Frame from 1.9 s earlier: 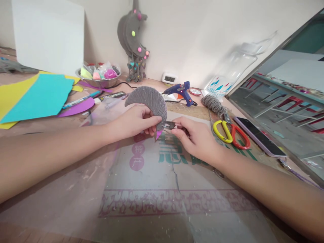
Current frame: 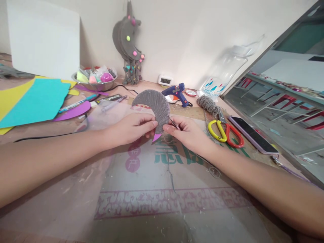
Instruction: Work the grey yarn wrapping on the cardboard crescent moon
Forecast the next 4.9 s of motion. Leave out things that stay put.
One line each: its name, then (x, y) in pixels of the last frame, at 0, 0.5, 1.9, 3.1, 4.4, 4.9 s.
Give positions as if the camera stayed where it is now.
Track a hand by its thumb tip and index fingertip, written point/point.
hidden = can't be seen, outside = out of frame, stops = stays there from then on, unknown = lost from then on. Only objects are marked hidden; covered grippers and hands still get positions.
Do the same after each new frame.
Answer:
left hand: (159, 123)/(152, 135) (158, 127)/(148, 135) (155, 131)/(151, 132) (160, 121)/(150, 133) (161, 121)/(149, 131) (161, 126)/(148, 134)
right hand: (163, 126)/(171, 133) (164, 125)/(169, 131) (163, 127)/(166, 132) (164, 127)/(168, 133) (163, 129)/(163, 132) (164, 129)/(163, 131)

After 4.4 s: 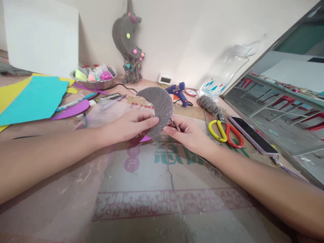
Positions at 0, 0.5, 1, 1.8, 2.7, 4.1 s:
left hand: (161, 120)/(149, 131) (161, 126)/(148, 133) (162, 124)/(149, 133) (162, 127)/(151, 133) (162, 125)/(149, 131) (161, 130)/(155, 133)
right hand: (163, 129)/(163, 131) (164, 129)/(163, 131) (161, 131)/(165, 134) (161, 130)/(168, 135) (161, 130)/(170, 135) (161, 130)/(166, 133)

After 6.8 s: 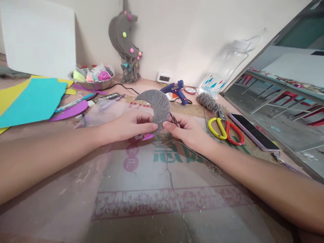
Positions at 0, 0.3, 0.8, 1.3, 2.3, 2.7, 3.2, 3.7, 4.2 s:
grey yarn-wrapped crescent moon: (160, 105) (157, 101) (153, 103) stops
left hand: (160, 126)/(146, 132) (160, 127)/(149, 132) (161, 127)/(149, 133) (161, 124)/(148, 133) (161, 126)/(155, 132) (161, 128)/(153, 134) (159, 126)/(152, 131) (159, 124)/(148, 131) (159, 119)/(149, 134)
right hand: (163, 123)/(173, 132) (160, 128)/(166, 131) (161, 127)/(167, 132) (161, 127)/(166, 132) (161, 127)/(166, 133) (160, 127)/(168, 132) (161, 128)/(164, 131) (163, 126)/(163, 128) unknown

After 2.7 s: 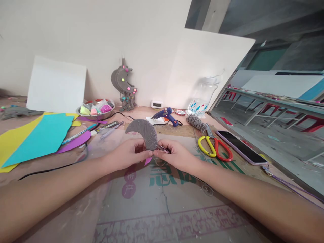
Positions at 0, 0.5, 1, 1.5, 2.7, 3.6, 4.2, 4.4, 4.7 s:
left hand: (154, 153)/(147, 158) (152, 150)/(147, 156) (152, 149)/(143, 156) (151, 145)/(144, 159) (149, 152)/(143, 157) (148, 159)/(143, 159) (147, 157)/(147, 157) (145, 159)/(149, 157) (149, 156)/(146, 157)

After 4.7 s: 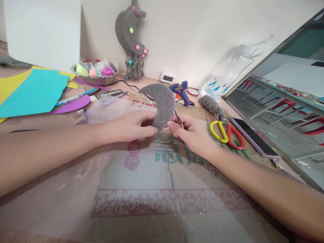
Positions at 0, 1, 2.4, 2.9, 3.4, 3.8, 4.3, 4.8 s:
small metal snips: (179, 120) (171, 129) (169, 128) stops
left hand: (158, 131)/(155, 132) (160, 119)/(149, 128) stops
right hand: (168, 123)/(171, 130) (170, 134)/(169, 123) (170, 132)/(171, 127) (171, 131)/(173, 126) (170, 131)/(171, 126) stops

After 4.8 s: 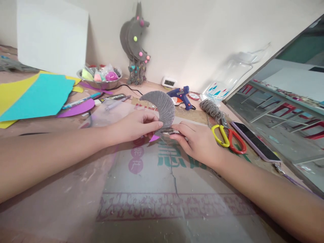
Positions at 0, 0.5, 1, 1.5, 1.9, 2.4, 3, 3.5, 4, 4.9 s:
grey yarn-wrapped crescent moon: (165, 106) (165, 105) (165, 106) (165, 106) (167, 107) (171, 106) (170, 106) (171, 105) (167, 108) (164, 114)
small metal snips: (170, 132) (168, 132) (170, 132) (168, 132) (186, 125) (184, 123) stops
left hand: (165, 124)/(152, 133) (165, 125)/(153, 132) (164, 124)/(152, 132) (165, 125)/(153, 133) (167, 124)/(153, 133) (170, 130)/(154, 138) (167, 132)/(156, 139) (169, 132)/(158, 135) (156, 132)/(155, 138) (169, 134)/(155, 139)
right hand: (171, 135)/(172, 130) (171, 136)/(171, 131) (172, 135)/(172, 130) (170, 136)/(171, 132) (175, 128)/(175, 124) (173, 125)/(175, 132) (173, 125)/(177, 132) (174, 124)/(181, 133) (172, 126)/(175, 133) (173, 123)/(182, 136)

